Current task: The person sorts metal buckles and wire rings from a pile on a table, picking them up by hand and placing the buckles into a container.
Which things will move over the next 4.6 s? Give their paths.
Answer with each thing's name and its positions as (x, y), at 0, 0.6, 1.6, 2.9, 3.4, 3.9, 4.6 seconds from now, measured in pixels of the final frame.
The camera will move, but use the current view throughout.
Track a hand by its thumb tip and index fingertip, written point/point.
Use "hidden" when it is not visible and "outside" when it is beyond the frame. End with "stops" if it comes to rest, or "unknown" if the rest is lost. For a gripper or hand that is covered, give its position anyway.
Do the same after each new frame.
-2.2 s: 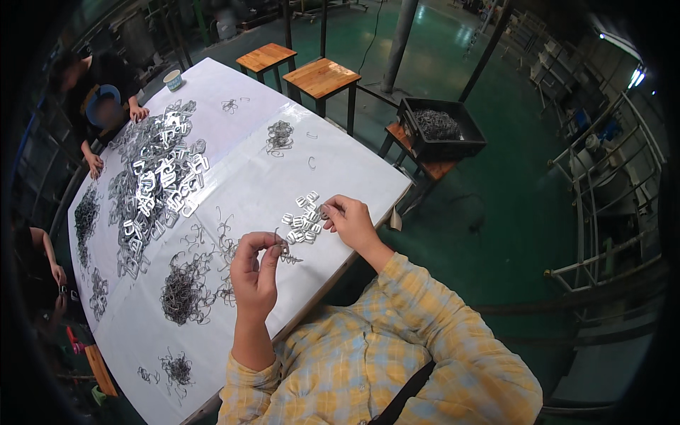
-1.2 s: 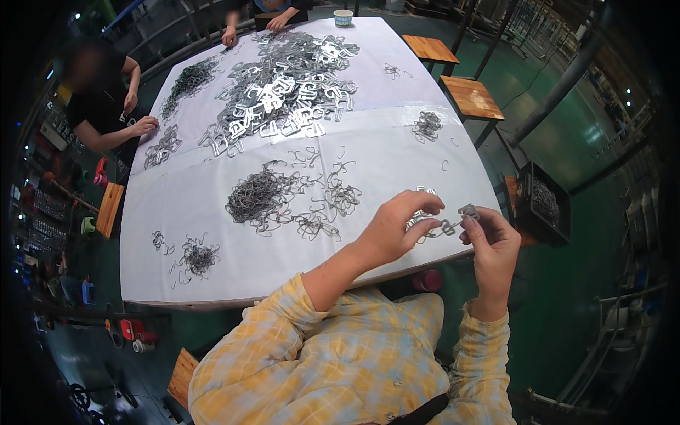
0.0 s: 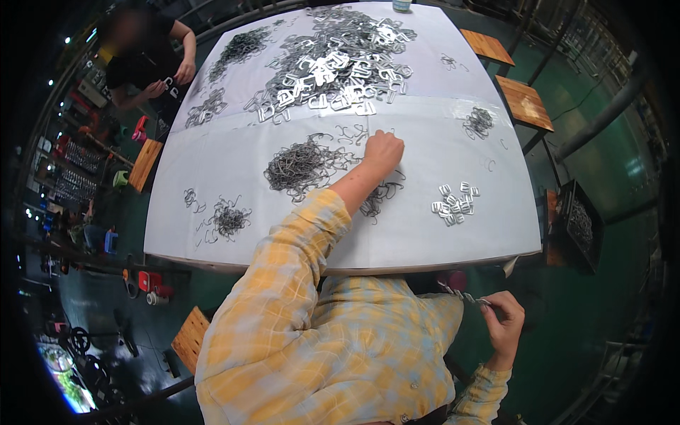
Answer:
chain of metal buckles and wire hooks: (465, 295) (446, 289) (450, 278) (453, 259) (453, 268) stops
left hand: (389, 148)/(389, 150) (425, 211)/(424, 209) (445, 273)/(448, 270) (443, 261)/(447, 258) (393, 180)/(398, 177) (371, 151)/(369, 152) (427, 214)/(427, 213)
right hand: (483, 306)/(484, 301) (456, 294)/(458, 288) (452, 284)/(454, 277) (468, 258)/(466, 255) (467, 272)/(468, 270) (469, 275)/(470, 273) (464, 272)/(465, 269)

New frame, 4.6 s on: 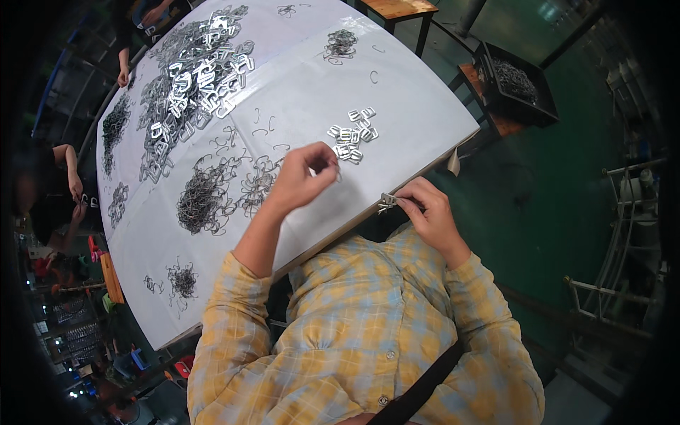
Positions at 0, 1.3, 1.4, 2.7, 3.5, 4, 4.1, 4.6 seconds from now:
left hand: (328, 167)/(329, 165) (375, 210)/(374, 207) (375, 213)/(373, 209) (379, 211)/(377, 206) (280, 145)/(279, 146) (380, 206)/(375, 203) stops
right hand: (402, 201)/(401, 198) (392, 204)/(392, 200) (385, 189)/(385, 183) (391, 201)/(390, 195) (407, 209)/(408, 203) (395, 209)/(396, 204) stops

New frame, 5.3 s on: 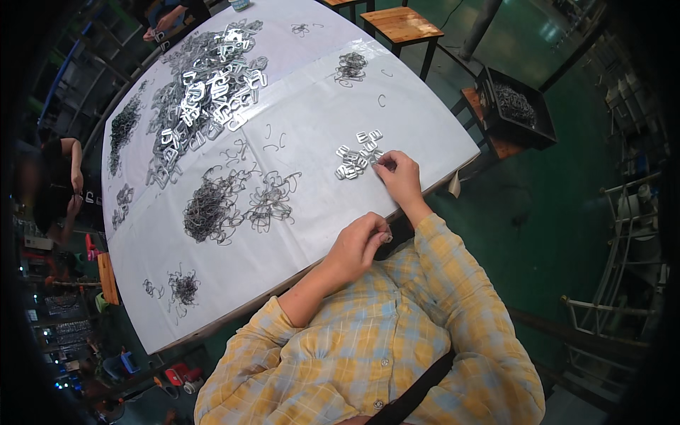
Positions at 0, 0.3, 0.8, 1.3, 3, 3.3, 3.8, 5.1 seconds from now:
chain of metal buckles and wire hooks: (385, 237) (388, 225) (392, 218) (402, 228) (392, 241) (396, 240) (380, 243) (387, 235)
small silver buckle: (377, 160) (387, 200) hidden hidden hidden hidden hidden hidden
left hand: (381, 236)/(381, 232) (383, 224)/(384, 220) (381, 226)/(381, 221) (387, 167)/(376, 134) (242, 147)/(244, 149) (248, 143)/(247, 143) (315, 167)/(314, 169) (384, 231)/(381, 226)
right hand: (375, 168)/(381, 163) (392, 207)/(394, 203) (403, 223)/(404, 216) (417, 233)/(419, 227) (405, 243)/(406, 235) (406, 244)/(408, 237) (390, 249)/(393, 245) (396, 241)/(398, 233)

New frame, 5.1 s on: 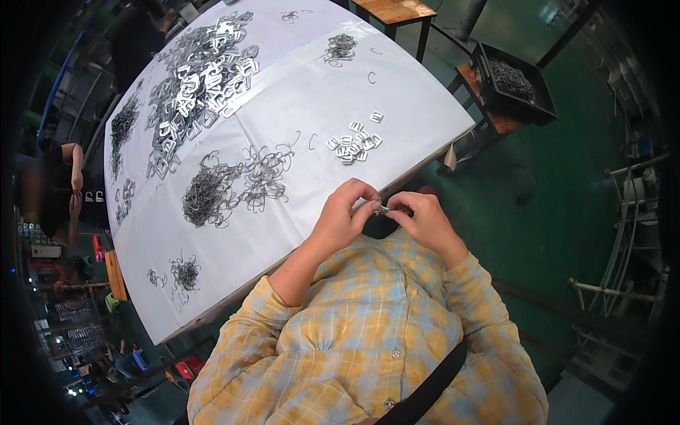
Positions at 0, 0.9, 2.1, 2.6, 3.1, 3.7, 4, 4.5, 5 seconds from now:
chain of metal buckles and wire hooks: (380, 209) (376, 211) (374, 214) (377, 202) (393, 187) (378, 196) (383, 204) (380, 205) (373, 201)
left hand: (377, 205)/(374, 200) (370, 207)/(366, 205) (374, 216)/(373, 211) (377, 202)/(375, 198) (386, 202)/(380, 196) (375, 208)/(371, 200) (283, 155)/(284, 149) (280, 146)/(279, 145) (367, 198)/(366, 195)
right hand: (390, 215)/(392, 207) (383, 217)/(385, 209) (376, 145)/(377, 140) (385, 153)/(384, 152) (396, 191)/(395, 183) (388, 192)/(389, 190) (397, 201)/(395, 199) (390, 204)/(388, 199) (382, 201)/(379, 195)

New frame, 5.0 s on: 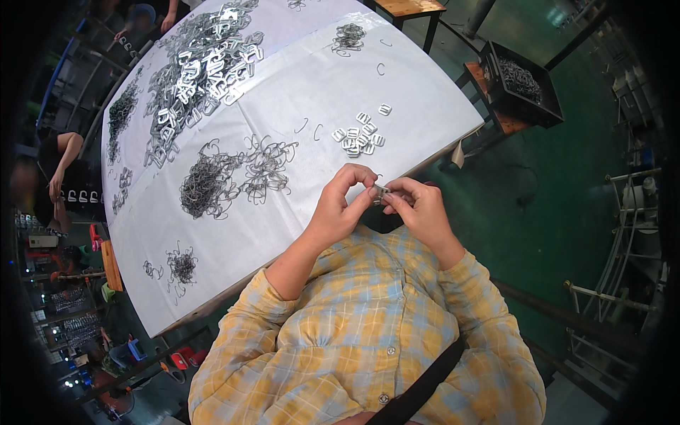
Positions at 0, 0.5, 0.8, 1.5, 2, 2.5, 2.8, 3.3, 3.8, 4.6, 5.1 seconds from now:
left hand: (375, 192)/(373, 189) (373, 198)/(372, 194) (373, 196)/(371, 193) (373, 196)/(372, 189) (259, 146)/(259, 148) (262, 148)/(261, 149) (270, 151)/(270, 151) (305, 164)/(303, 163) (360, 196)/(355, 193) (368, 194)/(368, 188) (373, 201)/(372, 196)
right hand: (388, 195)/(386, 189) (385, 156)/(388, 147) (380, 143)/(383, 132) (389, 178)/(384, 173) (405, 188)/(403, 185) (401, 193)/(400, 190) (397, 194)/(395, 192) (389, 196)/(387, 194) (379, 191)/(377, 186) (384, 192)/(385, 186) (392, 164)/(394, 161)

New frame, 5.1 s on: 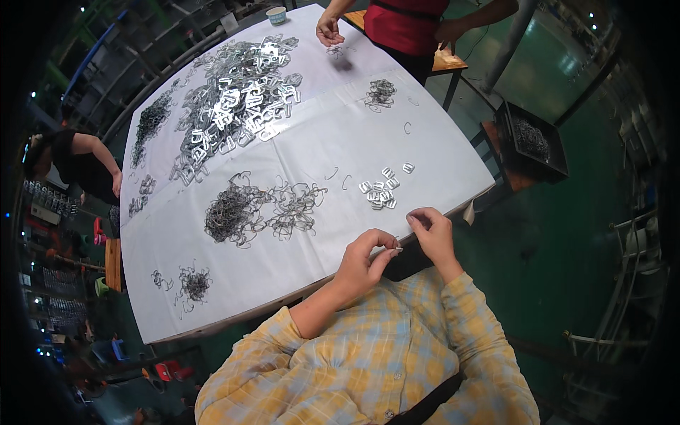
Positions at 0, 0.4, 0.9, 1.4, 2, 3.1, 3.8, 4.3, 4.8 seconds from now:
chain of metal buckles and wire hooks: (396, 249) (395, 250) (399, 250) (398, 255) (398, 256) (395, 240) (393, 230) (402, 232) (403, 236)
small silver buckle: hidden hidden hidden hidden (400, 198) (398, 226) hidden hidden hidden
right hand: (410, 218)/(411, 216) (403, 219)/(406, 217) (403, 219)/(407, 216) (402, 217)/(406, 213) (399, 199)/(398, 200) (403, 224)/(395, 213) (398, 224)/(397, 218) (409, 230)/(410, 224) (414, 236)/(413, 227)

